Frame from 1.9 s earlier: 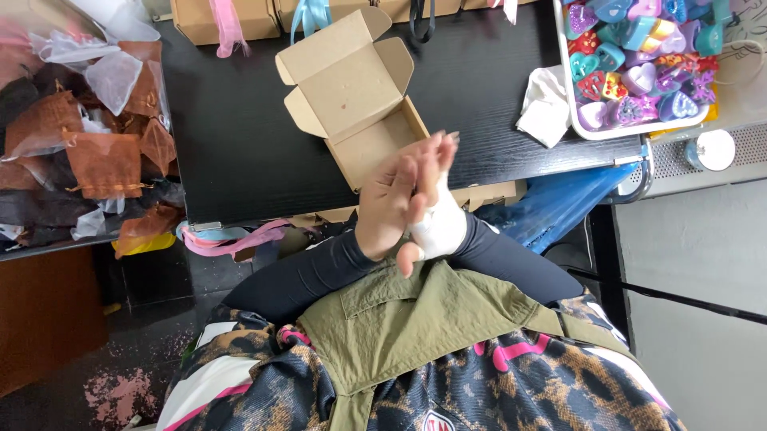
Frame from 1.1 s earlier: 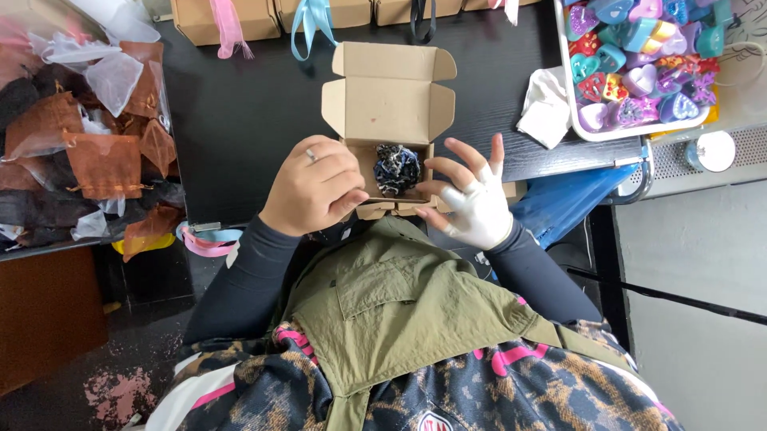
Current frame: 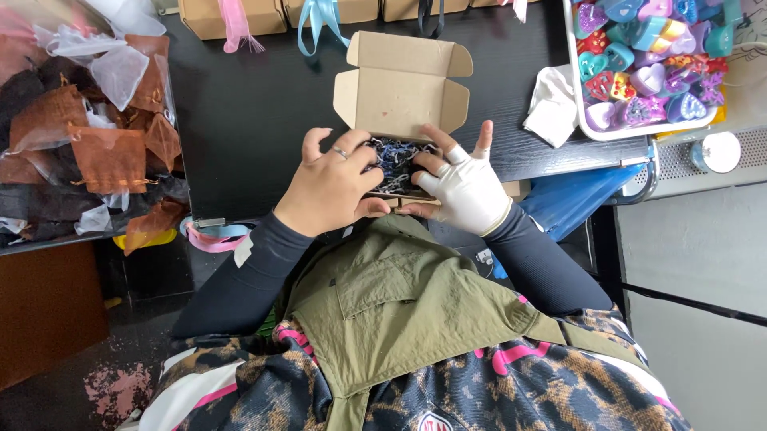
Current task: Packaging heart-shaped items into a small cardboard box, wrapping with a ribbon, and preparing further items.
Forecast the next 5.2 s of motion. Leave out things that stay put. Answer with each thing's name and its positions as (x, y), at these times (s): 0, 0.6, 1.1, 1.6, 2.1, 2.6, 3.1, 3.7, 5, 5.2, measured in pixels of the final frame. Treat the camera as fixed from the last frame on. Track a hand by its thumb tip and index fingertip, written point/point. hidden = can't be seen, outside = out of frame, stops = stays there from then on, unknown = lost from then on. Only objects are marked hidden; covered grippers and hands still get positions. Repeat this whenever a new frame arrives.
white wiping tissue: (551, 105) (551, 105) (551, 105) (551, 105) (551, 105) (525, 121) hidden hidden (432, 212) (431, 212)
dark purple glitter heart: (639, 111) (639, 111) (639, 111) (639, 111) (639, 111) (639, 111) (645, 118) (539, 155) (412, 223) (403, 211)
left hand: (395, 206)/(372, 181) (398, 198)/(375, 175) (385, 202)/(372, 174) (376, 202)/(362, 182) (381, 210)/(367, 184) (377, 212)/(363, 177) (381, 213)/(370, 183) (350, 197)/(346, 185) (414, 242)/(407, 165) (418, 231)/(414, 182)
right hand: (405, 212)/(423, 180) (408, 206)/(430, 179) (415, 186)/(434, 161) (430, 177)/(447, 168) (460, 165)/(467, 161) (505, 149)/(512, 113) (617, 125)/(642, 114) (522, 173)/(543, 135) (416, 238)/(424, 210) (423, 222)/(437, 212)

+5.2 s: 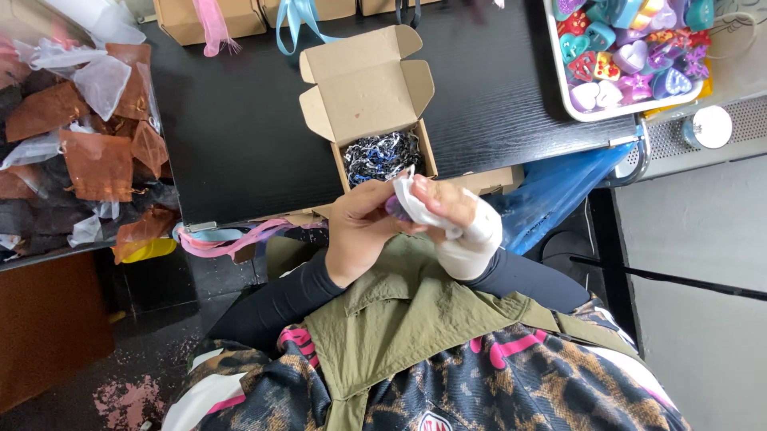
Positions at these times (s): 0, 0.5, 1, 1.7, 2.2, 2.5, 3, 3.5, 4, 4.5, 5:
white wiping tissue: (422, 207) (441, 169) (444, 242) hidden hidden hidden hidden (450, 220) (437, 219) (416, 208) (416, 190)
dark purple glitter heart: (395, 207) (419, 220) (436, 224) (337, 173) (318, 163) (314, 159) stops
lavender heart: (584, 97) (584, 97) (584, 97) (584, 97) (584, 97) (597, 94) (610, 108) (431, 233) (414, 225) (400, 196) (424, 216)
left hand: (413, 226)/(405, 178) (425, 247)/(425, 199) (431, 264)/(447, 205) (361, 188)/(337, 164) (333, 172)/(314, 157) (329, 172)/(309, 154) (327, 173)/(288, 136) (427, 251)/(437, 231) (401, 226)/(418, 203) (409, 219)/(399, 168) (428, 234)/(428, 197)
right hand: (417, 217)/(430, 207) (472, 163)/(462, 132) (455, 239)/(409, 202) (576, 112)/(591, 120) (567, 113)/(608, 97) (583, 113)/(602, 108) (613, 125)/(630, 112) (435, 248)/(426, 222) (421, 234)/(411, 210) (431, 223)/(432, 201) (472, 201)/(418, 155)

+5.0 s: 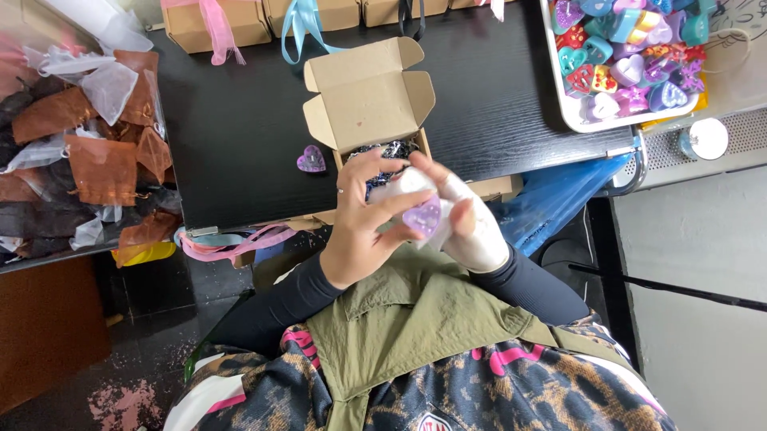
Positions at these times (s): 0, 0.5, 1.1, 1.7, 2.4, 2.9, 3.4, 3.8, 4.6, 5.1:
white wiping tissue: (413, 192) (438, 247) hidden hidden (480, 190) (441, 209) (425, 228) (413, 208) (433, 253) (441, 258)
lavender heart: (422, 217) (427, 222) (321, 189) (295, 177) (288, 171) stops
red patterned heart: (580, 78) (580, 78) (580, 78) (587, 81) (450, 191) (408, 246) (400, 243) (394, 218) (433, 226) (419, 231)
left hand: (425, 236)/(425, 200) (420, 254)/(436, 207) (344, 204)/(317, 175) (316, 186)/(290, 166) (344, 198)/(319, 161) (396, 251)/(401, 181) (401, 261)/(386, 176) (397, 225)/(393, 195) (429, 241)/(434, 217) (411, 240)/(423, 217)
right hand: (468, 204)/(416, 158) (445, 230)/(401, 179) (583, 100)/(607, 84) (582, 106)/(606, 79) (460, 206)/(465, 157) (424, 267)/(438, 163) (416, 245)/(404, 215) (425, 226)/(430, 201) (462, 226)/(407, 180) (443, 222)/(402, 200)

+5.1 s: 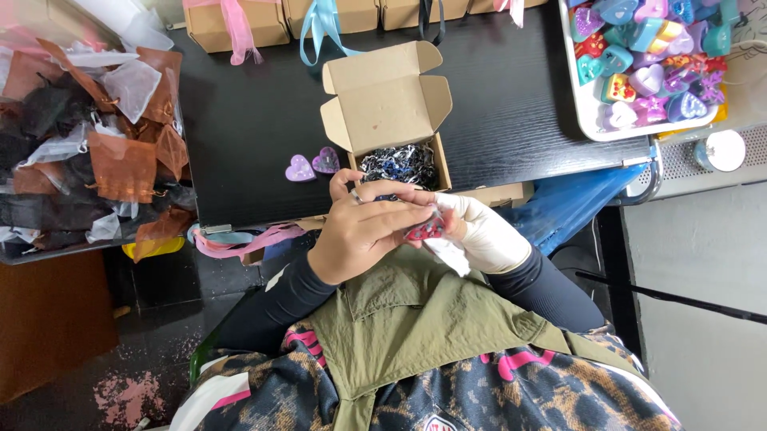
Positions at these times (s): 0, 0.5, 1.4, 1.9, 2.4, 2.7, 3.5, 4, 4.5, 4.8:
white wiping tissue: (447, 254) (540, 119) (540, 99) (545, 111) stops
red patterned heart: (427, 226) (269, 187) (274, 149) stops
brown drawstring pouch: (163, 78) (163, 78) (163, 78) (163, 78) (212, 125) (171, 145) stops
white organza bag: (132, 87) (132, 87) (132, 87) (125, 82) (100, 121) (119, 135) (152, 90) stops
black organza bag: hidden hidden (22, 114) (22, 114) (22, 114) (22, 114) (22, 114) (22, 114) (60, 98) (46, 112)
left hand: (418, 236)/(431, 213) (274, 197)/(263, 179) (242, 154)/(223, 145) (173, 112)/(153, 100) (78, 104)/(83, 138) (92, 136)/(84, 141) (221, 130)/(187, 132) (180, 128)/(169, 122) (64, 109)/(50, 104) (72, 110)/(33, 118)
right hand: (450, 219)/(409, 196) (502, 139)/(546, 118) (512, 124)/(529, 101) (482, 114)/(484, 109) stops

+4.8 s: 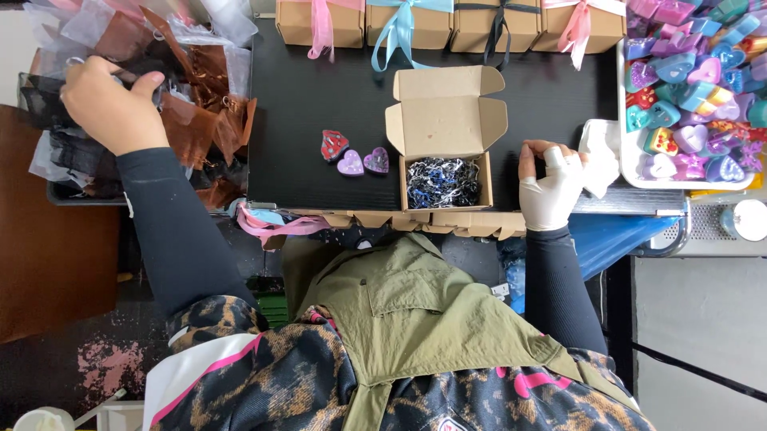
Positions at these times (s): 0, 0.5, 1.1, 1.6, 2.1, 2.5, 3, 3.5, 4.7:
dark purple glitter heart: (376, 160) (376, 160) (376, 160) (376, 160) (376, 160) (376, 160) (376, 160) (376, 160) (419, 224)
white organza drawstring bag: hidden hidden (195, 33) (273, 84) (419, 217) (437, 209) (424, 252) (363, 229) (386, 219)
black organza bag: (135, 72) (111, 63) (189, 41) (253, 137) (385, 232) (385, 234) (370, 208) (346, 232) (377, 227)
left hand: (151, 75)/(116, 75) (102, 55)/(97, 60) (179, 49)/(179, 41) (276, 104)/(259, 113) (408, 224)/(400, 215) (411, 233)/(396, 227) (381, 191)/(390, 197) (385, 263)/(383, 235) (394, 228)/(392, 198)
right hand: (526, 147)/(527, 148) (526, 148)/(527, 150) (525, 147)/(526, 149) (534, 154)/(535, 158) (441, 229)/(452, 206) (462, 207)/(484, 210) (457, 273)/(480, 257) (376, 201)/(377, 178) (415, 250)/(410, 208)

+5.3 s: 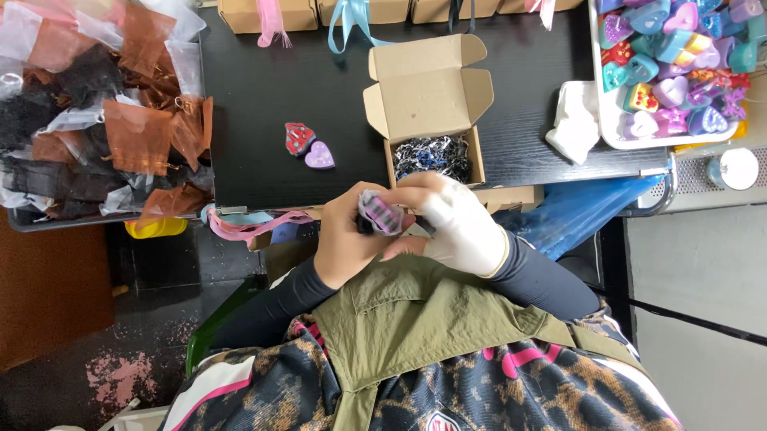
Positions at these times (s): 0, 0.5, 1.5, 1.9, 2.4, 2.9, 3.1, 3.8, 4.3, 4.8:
dark purple glitter heart: (382, 214) (397, 228) (419, 226) (416, 206) (458, 162) (455, 159) (454, 159) (448, 152) stops
lavender heart: (319, 156) (319, 156) (319, 156) (319, 156) (319, 156) (319, 156) (319, 156) (318, 155) (411, 220) (426, 240)
white organza drawstring bag: (380, 213) (395, 227) (419, 228) (420, 201) (461, 158) (455, 156) (456, 156) (449, 148) stops
black organza bag: (363, 224) (365, 225) (384, 224) (391, 212) (389, 216) (386, 215) (376, 209) (312, 173) (384, 235) (360, 205)
left hand: (399, 230)/(392, 203) (403, 251)/(403, 211) (412, 235)/(422, 195) (421, 241)/(398, 159) (412, 208)/(403, 202) (404, 209)/(401, 202) (402, 204)/(397, 184) (343, 163)/(302, 166) (418, 249)/(407, 198) (290, 143)/(336, 170)
right hand: (390, 258)/(385, 202) (412, 245)/(424, 227) (477, 204)/(491, 197) (424, 215)/(425, 184) (457, 163)/(467, 128) (456, 160)/(471, 138) (460, 162)/(467, 138) (440, 171)/(464, 155) (421, 227)/(396, 173) (437, 269)/(410, 223)

